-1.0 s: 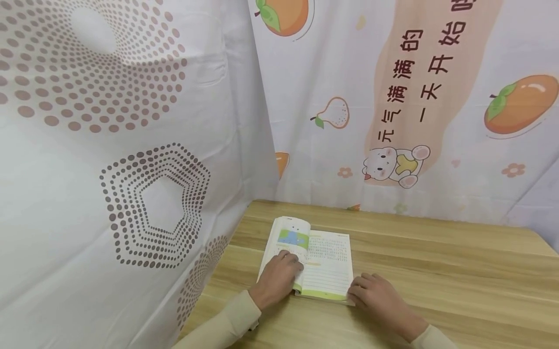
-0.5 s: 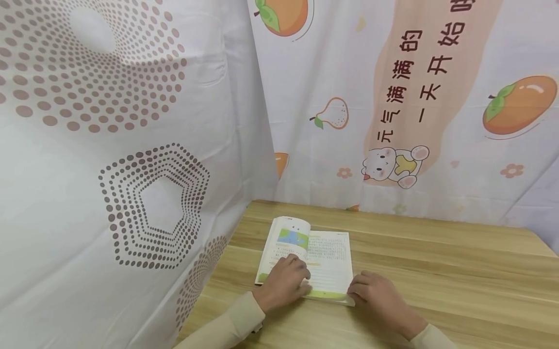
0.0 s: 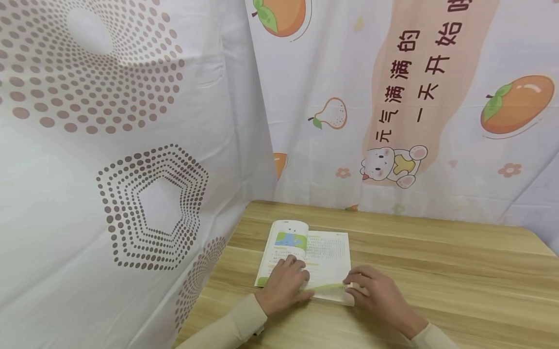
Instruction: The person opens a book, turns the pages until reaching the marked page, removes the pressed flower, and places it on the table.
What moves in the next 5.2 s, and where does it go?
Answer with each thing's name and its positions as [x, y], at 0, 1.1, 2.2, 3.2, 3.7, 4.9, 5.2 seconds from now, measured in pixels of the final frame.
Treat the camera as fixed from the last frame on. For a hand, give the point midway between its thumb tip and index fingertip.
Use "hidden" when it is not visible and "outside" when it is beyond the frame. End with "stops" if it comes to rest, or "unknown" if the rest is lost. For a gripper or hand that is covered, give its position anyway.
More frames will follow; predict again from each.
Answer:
left hand: [309, 292] [293, 266] [309, 289] [296, 257] [294, 267] [314, 291] [308, 281]
right hand: [346, 292] [347, 303] [348, 299] [344, 296] [348, 303] [345, 295] [341, 280]

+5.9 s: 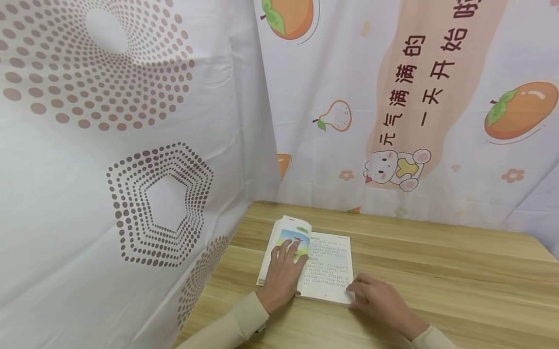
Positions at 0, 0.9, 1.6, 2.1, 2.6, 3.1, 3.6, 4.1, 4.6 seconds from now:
left hand: [299, 266] [305, 283] [310, 285] [301, 253] [294, 265] [304, 285] [311, 296] [307, 281] [299, 257]
right hand: [349, 302] [352, 304] [347, 287] [351, 300] [353, 304] [353, 304] [351, 300] [350, 286] [350, 303]

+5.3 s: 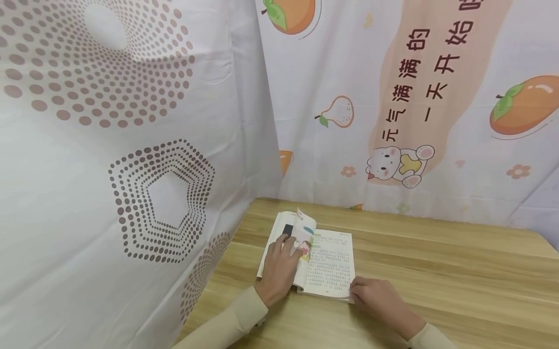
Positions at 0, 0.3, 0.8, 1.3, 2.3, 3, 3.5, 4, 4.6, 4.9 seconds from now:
left hand: [296, 257] [299, 261] [313, 284] [316, 290] [301, 259] [304, 277] [317, 291] [309, 274] [303, 255] [304, 260]
right hand: [352, 299] [353, 299] [356, 299] [352, 295] [351, 301] [354, 299] [351, 296] [348, 284] [352, 301] [353, 301]

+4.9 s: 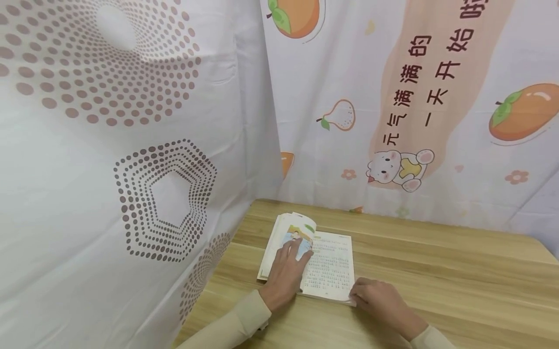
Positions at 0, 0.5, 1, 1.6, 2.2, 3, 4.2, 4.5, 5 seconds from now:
left hand: [304, 262] [308, 280] [314, 289] [304, 256] [302, 272] [316, 287] [309, 269] [305, 255] [302, 271]

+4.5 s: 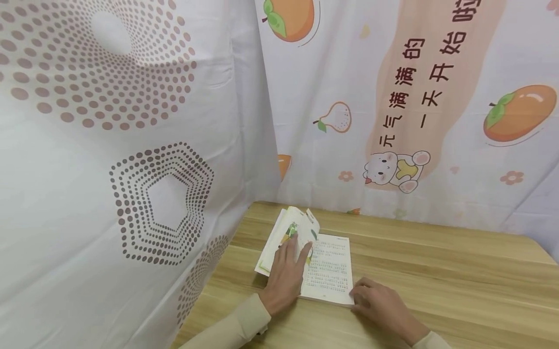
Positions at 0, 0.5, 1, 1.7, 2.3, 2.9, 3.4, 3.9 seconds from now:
left hand: [302, 257] [300, 273] [302, 280] [314, 294] [306, 267] [297, 264] [296, 276] [302, 279]
right hand: [351, 306] [350, 305] [350, 304] [349, 300] [346, 296] [350, 305] stops

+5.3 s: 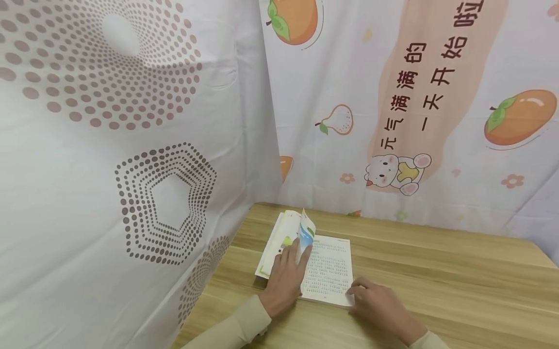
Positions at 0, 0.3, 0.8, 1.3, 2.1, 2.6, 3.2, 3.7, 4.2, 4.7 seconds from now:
left hand: [303, 265] [302, 265] [304, 278] [317, 290] [306, 257] [303, 268] [299, 276] [305, 282] [314, 293] [307, 282]
right hand: [349, 307] [351, 308] [351, 304] [349, 301] [347, 301] [350, 307] [350, 306] [351, 304] [346, 297] [343, 287]

